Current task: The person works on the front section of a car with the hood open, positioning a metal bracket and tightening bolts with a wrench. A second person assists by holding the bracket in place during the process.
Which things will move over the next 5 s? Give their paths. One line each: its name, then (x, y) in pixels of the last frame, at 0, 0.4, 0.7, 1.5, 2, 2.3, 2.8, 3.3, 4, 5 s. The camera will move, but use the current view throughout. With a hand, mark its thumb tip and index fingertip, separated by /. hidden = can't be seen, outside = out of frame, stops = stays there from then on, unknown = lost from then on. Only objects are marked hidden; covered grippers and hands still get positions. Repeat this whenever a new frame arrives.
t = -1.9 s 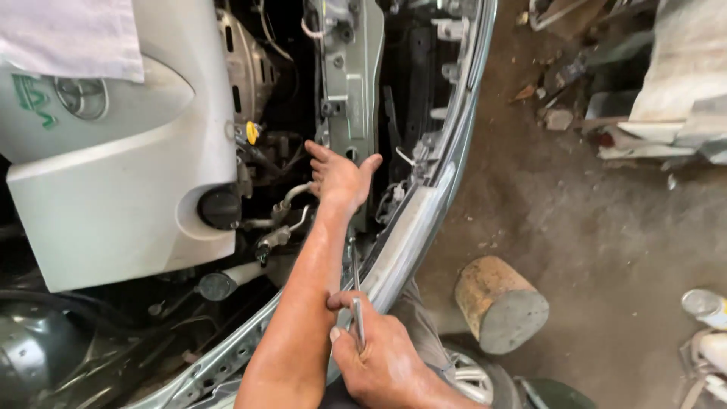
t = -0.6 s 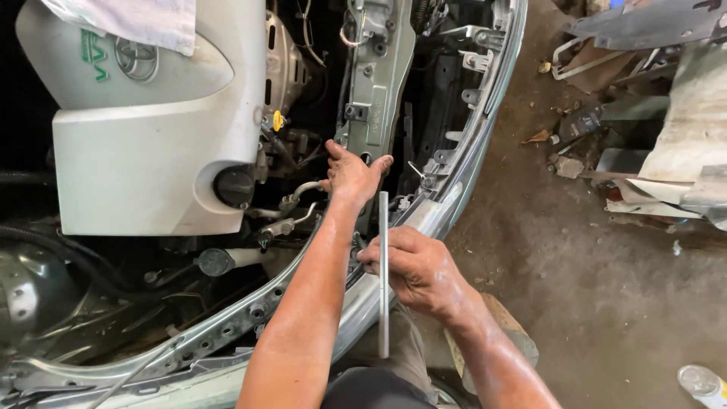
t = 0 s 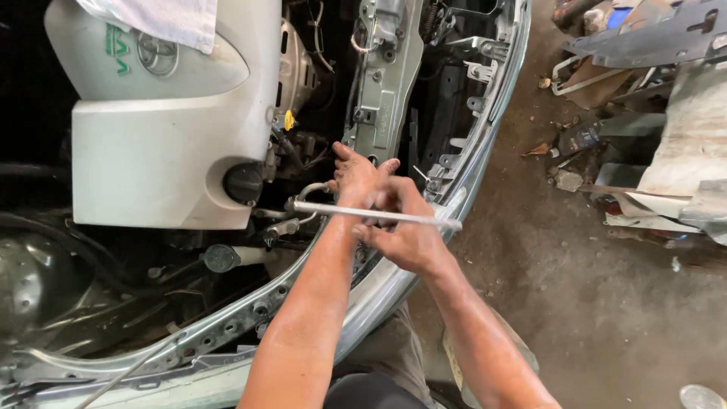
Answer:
metal T-handle socket wrench: (375, 218) (370, 240) (360, 279) (373, 270) (369, 278) (361, 274) (340, 281) (348, 264) (352, 280) (348, 259)
right hand: (357, 236)/(374, 206) (363, 245)/(355, 231) (350, 274)/(352, 259) (356, 263)/(357, 250) (355, 268)/(351, 260) (345, 268)/(346, 259) (358, 309)/(349, 282) (352, 276)/(361, 267) (355, 296)/(338, 275) (370, 269)/(320, 250)

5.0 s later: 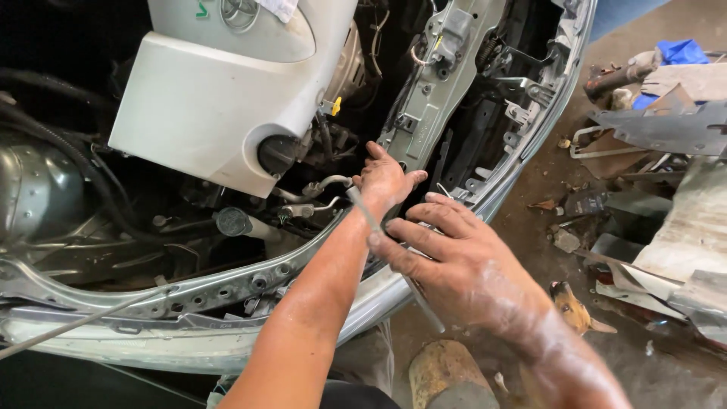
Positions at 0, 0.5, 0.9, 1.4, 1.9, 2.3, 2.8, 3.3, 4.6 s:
metal T-handle socket wrench: (392, 257) (386, 261) (431, 283) (394, 296) (410, 271) (394, 288) (413, 261) (398, 273) (407, 300)
left hand: (426, 174)/(365, 141) (424, 174)/(366, 141) (427, 173)/(366, 148) (428, 168)/(371, 144) (429, 167)/(371, 143) (430, 167)/(372, 144) (431, 166)/(371, 140) (432, 162)/(371, 137) (404, 190)/(388, 177)
right hand: (408, 271)/(371, 242) (380, 284)/(404, 281) (405, 282)/(404, 267) (396, 323)/(366, 280) (443, 279)/(390, 261) (422, 275)/(377, 284) (391, 279)/(373, 251) (377, 273)/(377, 255) (413, 304)/(403, 298)

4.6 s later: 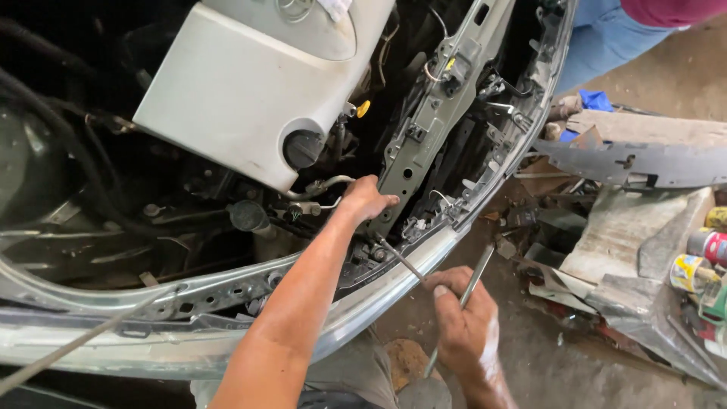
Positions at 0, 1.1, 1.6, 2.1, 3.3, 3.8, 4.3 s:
metal T-handle socket wrench: (434, 287) (405, 267) (408, 246) (404, 248) (451, 240) (451, 251) (439, 257)
right hand: (442, 291)/(428, 286) (435, 298)/(413, 293) (446, 259)/(420, 224) (413, 262)/(411, 233) (485, 238)/(458, 224) (448, 256)/(441, 241) (415, 252)/(421, 242)

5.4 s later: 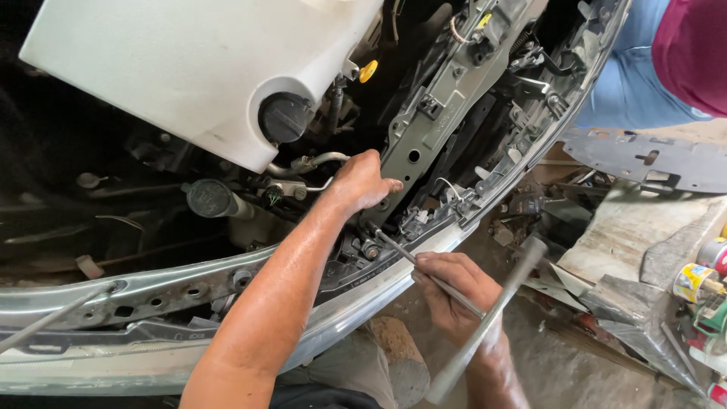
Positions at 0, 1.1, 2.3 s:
metal T-handle socket wrench: (454, 294) (489, 285) (456, 138)
right hand: (417, 272)/(423, 263) (450, 254)/(446, 254) (462, 146)/(463, 137)

